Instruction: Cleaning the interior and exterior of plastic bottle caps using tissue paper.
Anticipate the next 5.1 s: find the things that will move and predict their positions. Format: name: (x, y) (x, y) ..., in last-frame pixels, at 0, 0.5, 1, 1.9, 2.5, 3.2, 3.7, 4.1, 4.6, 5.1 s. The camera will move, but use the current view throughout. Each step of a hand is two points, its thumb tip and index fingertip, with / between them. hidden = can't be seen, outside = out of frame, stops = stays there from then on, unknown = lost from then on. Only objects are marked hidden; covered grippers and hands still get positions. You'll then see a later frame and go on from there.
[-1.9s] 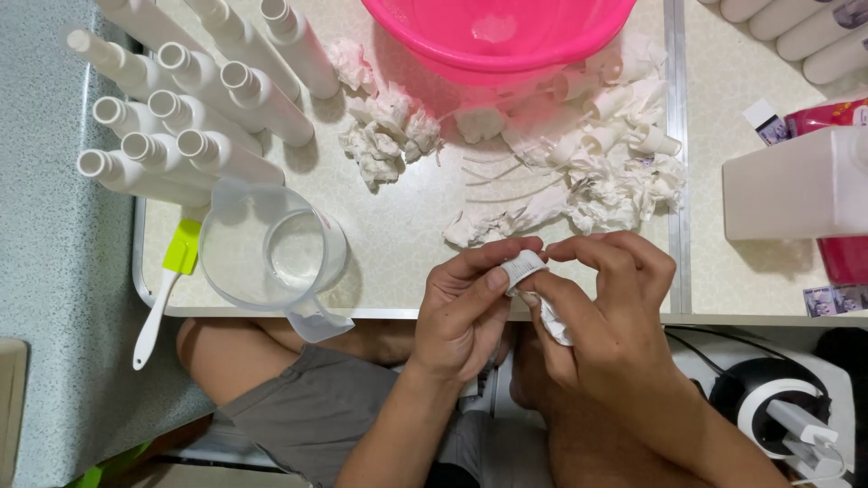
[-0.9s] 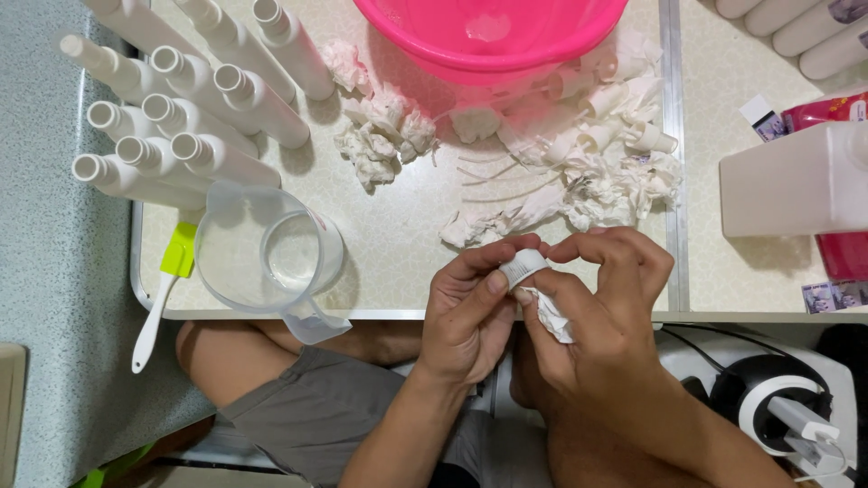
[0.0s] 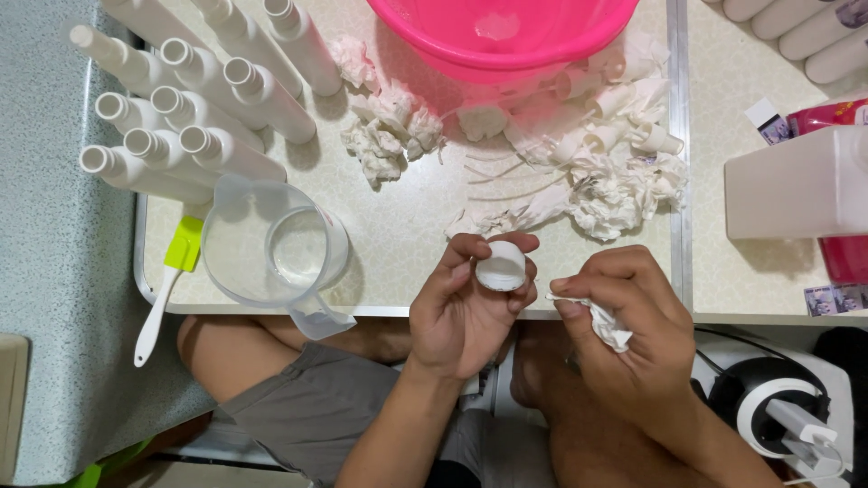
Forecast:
white plastic bottle cap: (500, 267) (504, 269) (501, 265) (515, 270) (524, 266) (511, 269) (492, 269) (496, 265) (417, 242) (430, 243)
small twisted white tissue: (605, 324) (609, 310) (624, 302) (560, 318) (550, 308) (539, 318) (643, 276) (613, 262) (724, 242) hidden
left hand: (470, 265)/(484, 257) (481, 272)/(498, 244) (481, 267)/(493, 241) (506, 292)/(502, 255) (516, 294)/(509, 264) (495, 285)/(507, 244) (457, 253)/(492, 228) (495, 304)/(482, 242) (405, 259)/(417, 226) (412, 255)/(440, 226)
right hand: (563, 295)/(560, 284) (564, 294)/(573, 274) (584, 286)/(600, 289) (535, 293)/(547, 293) (555, 288)/(542, 281) (567, 321)/(558, 315) (640, 285)/(642, 284) (612, 271)/(597, 238) (695, 233)/(711, 224) (601, 210)/(621, 173)

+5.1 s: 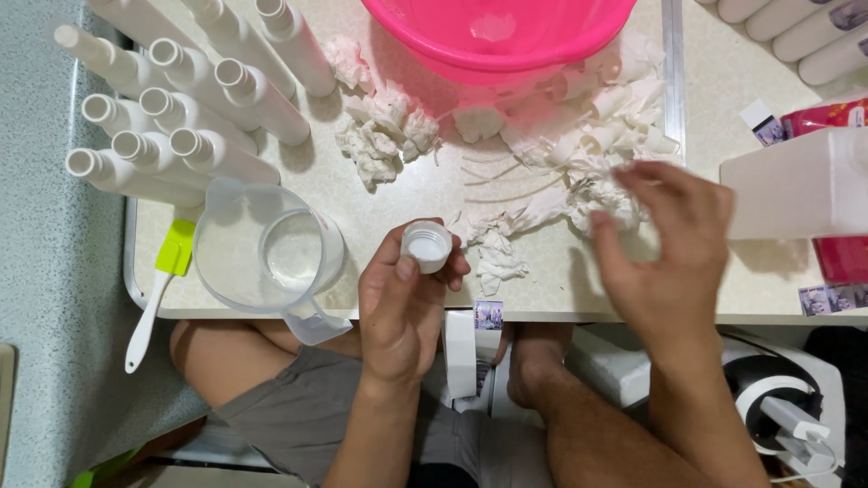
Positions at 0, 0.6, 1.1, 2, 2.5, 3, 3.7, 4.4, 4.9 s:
white plastic bottle cap: (426, 247) (455, 273) (478, 292) (419, 280) (428, 281) (428, 282) (428, 281) (438, 284) (418, 274)
long crumpled white tissue: (529, 211) (532, 258) (536, 273) (775, 110) (600, 179) hidden hidden hidden hidden
large wad of white tissues: (601, 202) (601, 202) (601, 202) (601, 202) (601, 202) (597, 209) (590, 221) (555, 240) (602, 207)
left hand: (408, 259)/(435, 229) (474, 275)/(487, 252) (532, 287)/(520, 282) (456, 266)/(452, 263) (462, 267)/(459, 267) (463, 265)/(463, 260) (463, 266)/(462, 261) (473, 269)/(472, 264) (446, 257)/(452, 261)
right hand: (597, 211)/(617, 174) (562, 260)/(553, 242) (564, 275)/(557, 265) (813, 131)/(844, 96) (579, 202)/(599, 172) (586, 210)/(611, 180) (565, 224)/(595, 214) (536, 254)/(548, 243) (597, 182)/(602, 182)

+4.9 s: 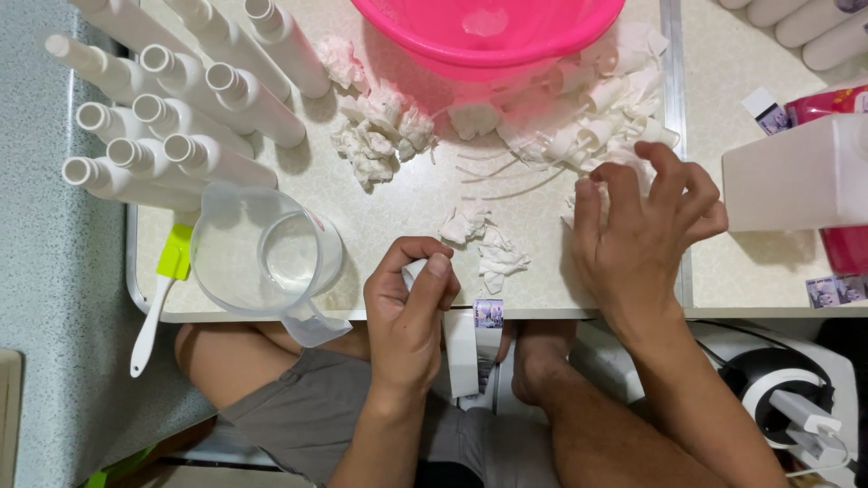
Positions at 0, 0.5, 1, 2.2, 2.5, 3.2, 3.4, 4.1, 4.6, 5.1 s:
white plastic bottle cap: (415, 274) (440, 287) (466, 300) (459, 306) (458, 299) (414, 288) (387, 292) (381, 285) (320, 310) (330, 313)
large wad of white tissues: (597, 203) (618, 188) stops
crumpled white tissue scrap: (500, 260) (498, 248) (523, 278) (526, 288) (520, 284) (588, 227) hidden hidden hidden hidden
small white tissue ball: (465, 224) (465, 224) (465, 224) (465, 224) (465, 224) (465, 224) (465, 224) (565, 218) hidden hidden
crumpled white tissue clump: (373, 137) (373, 137) (373, 137) (373, 137) (373, 137) (373, 137) (373, 137) (373, 137) (362, 143) (383, 162)
left hand: (442, 256)/(448, 260) (442, 261)/(460, 261) (530, 293)/(517, 283) (515, 295)/(502, 302) (513, 290)/(498, 282) (445, 268)/(449, 278) (373, 273)/(403, 267) (388, 270)/(401, 261) (314, 323)/(331, 278) (360, 305)/(353, 302)
right hand: (594, 178)/(600, 178) (515, 260)/(507, 217) (533, 286)/(530, 274) (559, 280)/(552, 281) (553, 286)/(554, 270) (615, 206)/(619, 194) (548, 230)/(553, 207) (567, 239)/(567, 223) (382, 155)/(392, 143) (407, 159)/(407, 144)

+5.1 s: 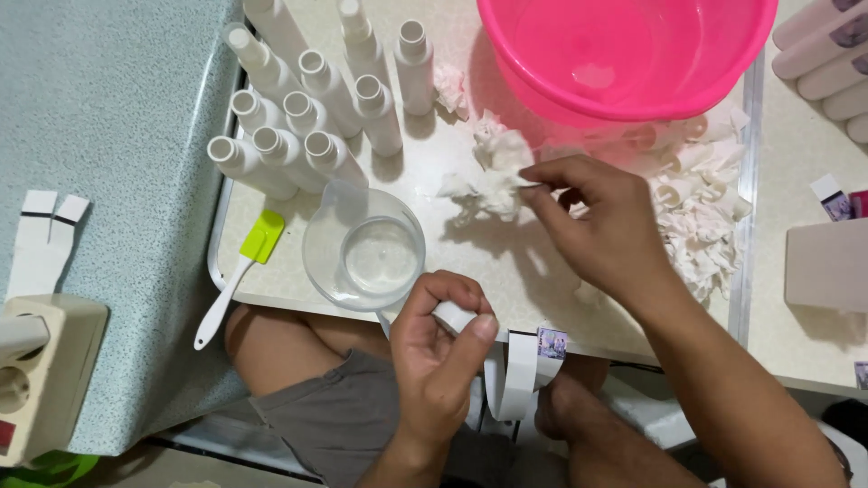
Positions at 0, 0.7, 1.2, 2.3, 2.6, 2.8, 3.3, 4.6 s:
white plastic bottle cap: (454, 319) (524, 282) (489, 271) (542, 328) (546, 329) (542, 330) (568, 308) (609, 319)
crumpled white tissue clump: (488, 187) (555, 240) (560, 234) (623, 299) (631, 303) (626, 298) (643, 335) (673, 345)
left hand: (485, 317)/(476, 313) (555, 258)/(549, 228) (514, 239)/(517, 235) (601, 324)/(592, 316) (606, 325)/(596, 312) (599, 324)/(587, 315) (589, 339)/(589, 275) (609, 343)/(614, 291)
right hand: (523, 191)/(521, 176) (567, 243)/(564, 217) (608, 246)/(617, 204) (627, 327)/(624, 292) (631, 321)/(635, 288) (609, 346)/(652, 265) (629, 340)/(649, 317) (633, 327)/(640, 324)

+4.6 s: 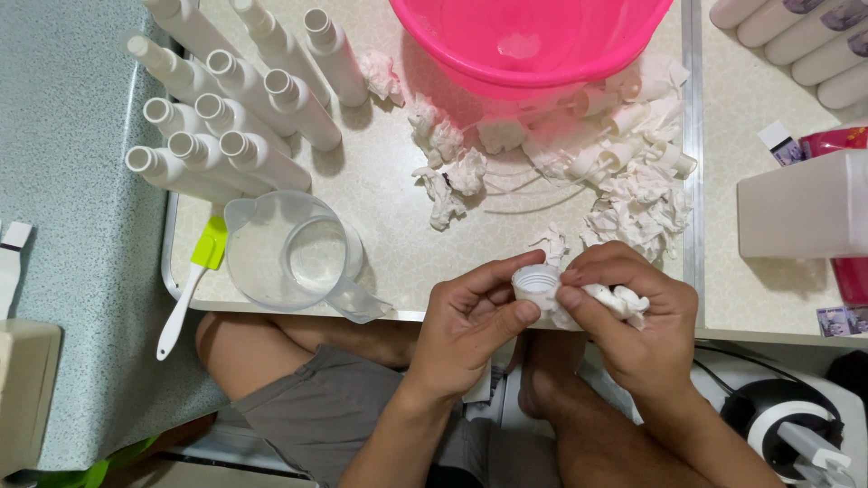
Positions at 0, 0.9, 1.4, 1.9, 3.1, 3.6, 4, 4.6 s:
white plastic bottle cap: (536, 285) (524, 288) (540, 281) (537, 277) (533, 279) (521, 271) stops
crumpled white tissue clump: (605, 304) (607, 302) (613, 298) (609, 298) (605, 295) (567, 284) (566, 281) (558, 292)
left hand: (534, 309)/(542, 256) (519, 309)/(520, 257) (514, 291)/(516, 275) (520, 290)/(519, 262) (511, 286)/(518, 265) (506, 282)/(504, 257) stops
right hand: (562, 290)/(567, 286) (571, 294)/(584, 275) (564, 288)/(576, 283) (563, 286)/(581, 274) (560, 276)/(584, 275) (592, 292)/(569, 263) (568, 281)/(580, 259) (546, 301)/(559, 288)

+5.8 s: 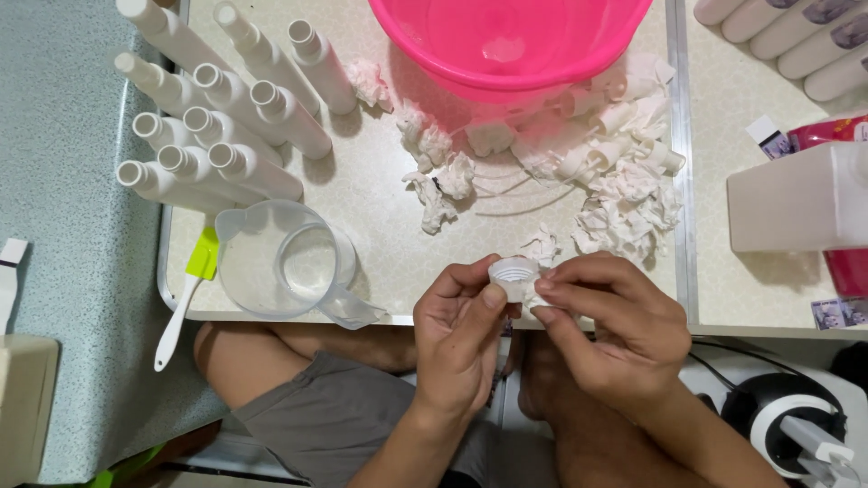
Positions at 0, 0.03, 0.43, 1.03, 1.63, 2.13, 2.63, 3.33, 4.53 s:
crumpled white tissue clump: (541, 294) (542, 294) (548, 282) (535, 276) (543, 279) (537, 283) (535, 279) (542, 276) (555, 290)
left hand: (497, 293)/(496, 268) (498, 294)/(495, 267) (492, 289)/(491, 268) (496, 292)/(485, 270) (499, 299)/(475, 284) (499, 297)/(472, 284) (504, 303)/(478, 292) (511, 301)/(495, 257) (525, 316)/(491, 273)
right hand: (541, 302)/(548, 290) (541, 299)/(547, 290) (549, 298)/(557, 279) (531, 290)/(541, 275) (543, 281)/(545, 266) (536, 298)/(543, 278) (530, 289)/(546, 271) (534, 285)/(549, 271) (537, 299)/(546, 284)

